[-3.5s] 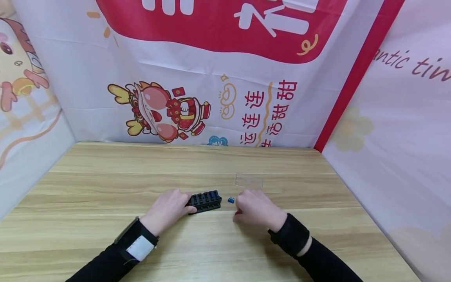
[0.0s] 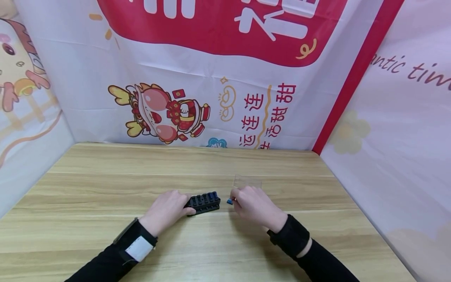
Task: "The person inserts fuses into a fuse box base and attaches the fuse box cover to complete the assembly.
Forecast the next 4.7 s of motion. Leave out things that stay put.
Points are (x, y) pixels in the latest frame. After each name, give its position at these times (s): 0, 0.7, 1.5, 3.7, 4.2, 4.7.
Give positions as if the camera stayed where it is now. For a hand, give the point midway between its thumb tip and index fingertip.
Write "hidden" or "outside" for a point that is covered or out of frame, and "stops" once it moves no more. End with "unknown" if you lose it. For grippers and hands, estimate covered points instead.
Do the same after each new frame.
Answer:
red blade fuse: (234, 199) (233, 196) hidden (207, 189) (204, 189) hidden

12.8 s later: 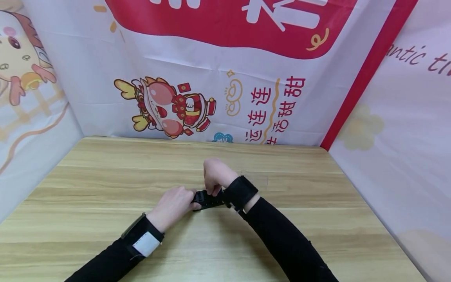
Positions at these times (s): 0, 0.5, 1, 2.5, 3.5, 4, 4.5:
right hand: (206, 188) (206, 185) (207, 187) (218, 180) (240, 178) (254, 188) (259, 199)

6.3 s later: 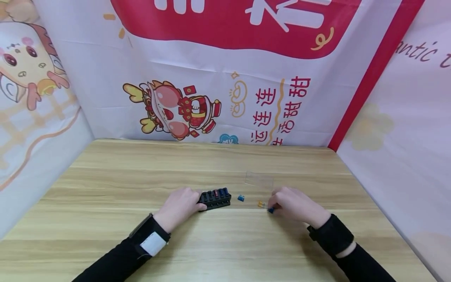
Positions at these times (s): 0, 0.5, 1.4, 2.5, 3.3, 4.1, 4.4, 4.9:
blue blade fuse: (271, 210) (272, 212) (270, 211) (271, 197) (271, 195) (270, 190) (268, 190) (261, 188)
right hand: (269, 211) (272, 211) (270, 212) (267, 199) (266, 197) (263, 193) (261, 192) (255, 190)

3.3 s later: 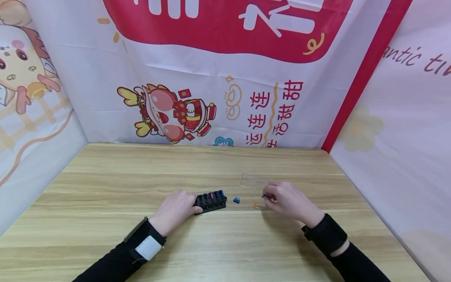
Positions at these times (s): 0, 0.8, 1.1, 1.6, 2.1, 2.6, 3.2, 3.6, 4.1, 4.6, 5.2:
blue blade fuse: (266, 196) (265, 192) (263, 191) (256, 189) (233, 189) (218, 187) (207, 192) hidden hidden hidden hidden
right hand: (262, 198) (258, 194) (256, 194) (250, 192) (226, 191) (213, 189) (203, 191) (202, 192) stops

